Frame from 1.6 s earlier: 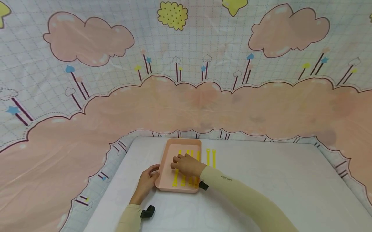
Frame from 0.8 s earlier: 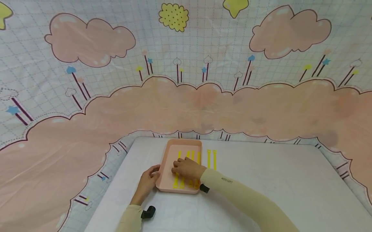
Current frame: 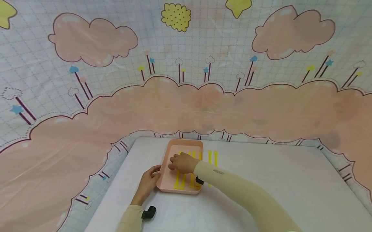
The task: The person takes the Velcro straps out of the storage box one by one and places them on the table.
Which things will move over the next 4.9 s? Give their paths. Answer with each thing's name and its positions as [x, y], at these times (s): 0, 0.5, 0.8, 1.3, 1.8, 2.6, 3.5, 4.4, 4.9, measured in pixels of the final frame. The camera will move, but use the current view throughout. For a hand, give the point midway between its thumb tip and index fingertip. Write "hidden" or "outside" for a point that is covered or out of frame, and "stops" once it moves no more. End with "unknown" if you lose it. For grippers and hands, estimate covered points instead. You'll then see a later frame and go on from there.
yellow Velcro strap: [178, 170] [177, 170] [177, 170] [176, 170] [174, 164] [175, 154] [182, 157] [196, 159] [207, 162]
right hand: [173, 171] [171, 170] [170, 170] [170, 168] [169, 164] [171, 154] [177, 152] [193, 154] [204, 157]

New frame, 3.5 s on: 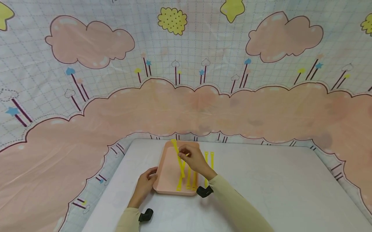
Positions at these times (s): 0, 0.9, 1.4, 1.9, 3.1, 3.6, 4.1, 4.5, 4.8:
yellow Velcro strap: [179, 158] [193, 160] [203, 163] [214, 164] [221, 166] [220, 168] stops
right hand: [174, 153] [190, 155] [200, 158] [211, 159] [218, 162] stops

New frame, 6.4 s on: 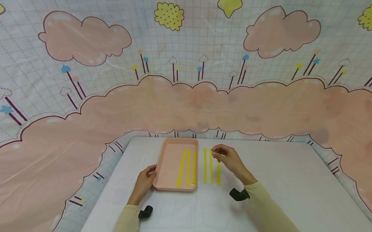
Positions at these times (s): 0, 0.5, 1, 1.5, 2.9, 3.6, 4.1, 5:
right hand: [208, 152] [197, 154] [186, 158] [179, 164] [175, 170] [175, 171] [174, 171] [172, 172]

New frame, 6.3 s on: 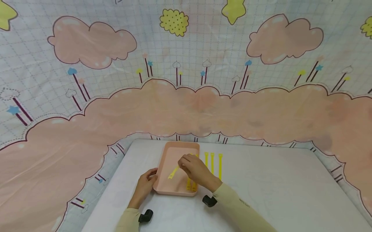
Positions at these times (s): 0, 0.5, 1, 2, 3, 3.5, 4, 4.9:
yellow Velcro strap: [180, 164] [185, 165] [189, 168] [207, 166] [223, 169] [232, 170] stops
right hand: [176, 166] [179, 163] [184, 163] [205, 161] [221, 164] [229, 164] [230, 163] [227, 165]

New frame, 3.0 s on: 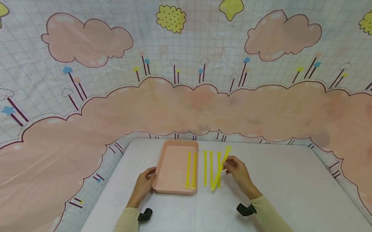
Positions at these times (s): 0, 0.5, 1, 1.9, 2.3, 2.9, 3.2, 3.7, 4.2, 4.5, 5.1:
yellow Velcro strap: [222, 167] [231, 168] [232, 168] [229, 168] [228, 169] [229, 172] stops
right hand: [219, 162] [228, 162] [228, 161] [226, 163] [225, 164] [226, 163] [228, 163] [226, 162] [217, 162] [210, 163] [198, 162]

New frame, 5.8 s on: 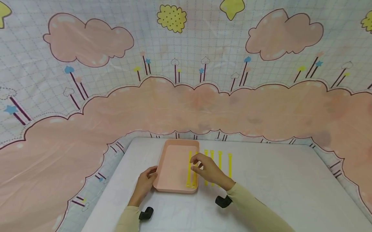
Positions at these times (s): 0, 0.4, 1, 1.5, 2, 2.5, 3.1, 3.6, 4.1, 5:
yellow Velcro strap: [189, 169] [189, 169] [189, 169] [189, 169] [189, 169] [187, 169] [186, 170] [184, 166] [185, 161] [191, 159]
right hand: [187, 165] [185, 168] [182, 169] [184, 168] [183, 169] [180, 170] [178, 169] [178, 166] [178, 161] [188, 156]

